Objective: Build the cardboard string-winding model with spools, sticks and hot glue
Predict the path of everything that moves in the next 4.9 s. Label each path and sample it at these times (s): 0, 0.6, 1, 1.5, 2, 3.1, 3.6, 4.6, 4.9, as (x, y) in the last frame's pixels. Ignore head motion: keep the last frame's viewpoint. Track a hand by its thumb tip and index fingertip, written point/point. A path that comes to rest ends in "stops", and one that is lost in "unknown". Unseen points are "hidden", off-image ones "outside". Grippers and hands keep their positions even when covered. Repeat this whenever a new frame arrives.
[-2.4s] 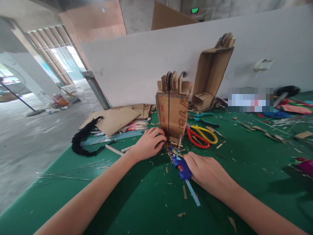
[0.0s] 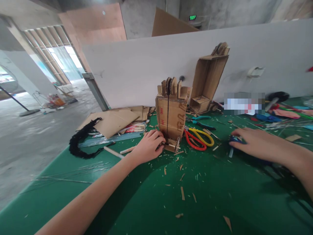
left hand: (163, 145)/(165, 143) (162, 145)/(165, 144) (165, 146)/(167, 144) (168, 146)/(166, 144) stops
right hand: (230, 141)/(233, 140) (213, 151)/(214, 156) (184, 151)/(183, 153) (184, 154)/(183, 157) (184, 154)/(183, 158) (184, 155)/(183, 158) (183, 155)/(183, 158) (180, 154)/(183, 158) (180, 155)/(183, 158)

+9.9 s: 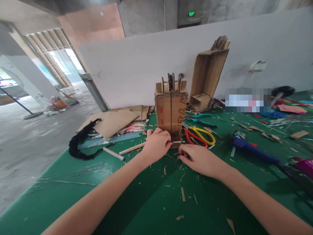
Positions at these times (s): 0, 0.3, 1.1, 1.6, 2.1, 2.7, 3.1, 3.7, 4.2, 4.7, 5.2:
right hand: (181, 156)/(182, 157) (181, 156)/(182, 157) (181, 157)/(182, 157) (180, 156)/(182, 157) (181, 157)/(182, 158) (180, 157)/(182, 157) (181, 157)/(182, 157) (181, 157)/(183, 158) (181, 157)/(182, 157) (183, 149)/(182, 150) (182, 146)/(177, 141)

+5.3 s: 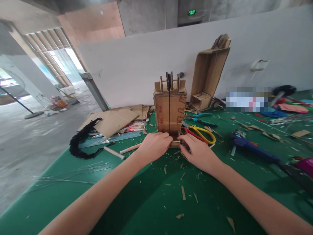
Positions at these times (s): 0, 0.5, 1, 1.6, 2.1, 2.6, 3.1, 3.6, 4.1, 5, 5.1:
cardboard string-winding model: (170, 112) (169, 112) (169, 112) (169, 113) (169, 113) (170, 115) (172, 116) (159, 113) (158, 115) (156, 121) (158, 121)
left hand: (169, 143)/(167, 144) (169, 139)/(170, 141) (169, 135)/(170, 138) (124, 99)/(123, 106) (118, 112)/(115, 114) (166, 123)/(162, 104) (163, 119)/(157, 108) (164, 120)/(145, 106) (164, 121)/(149, 112) (141, 123)/(140, 121) (141, 118)/(140, 110)
right hand: (182, 145)/(177, 141) (182, 146)/(177, 140) (181, 147)/(177, 140) (180, 148)/(177, 141) (186, 140)/(182, 138) (185, 140)/(183, 142) (188, 138)/(186, 140) (184, 143)/(182, 138) (180, 150)/(180, 153) (189, 139)/(190, 143) (190, 138)/(190, 143)

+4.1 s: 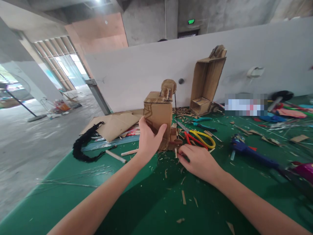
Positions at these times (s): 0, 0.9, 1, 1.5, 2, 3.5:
cardboard string-winding model: (159, 120) (158, 126) (159, 125) (160, 126) (160, 130) hidden
left hand: (166, 126)/(150, 117) (143, 128)/(143, 126) (144, 123)/(143, 115) (144, 116)/(154, 122) (154, 123)/(153, 127) unknown
right hand: (181, 154)/(181, 157) (190, 144)/(191, 148) (190, 143)/(191, 147) (190, 135)/(190, 139) (188, 135)/(188, 139) (187, 141)/(187, 143)

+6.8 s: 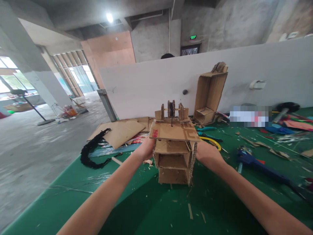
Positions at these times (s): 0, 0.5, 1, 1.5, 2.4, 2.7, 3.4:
cardboard string-winding model: (175, 148) (175, 147) (176, 146) (181, 147) (180, 146) (177, 143) (176, 143)

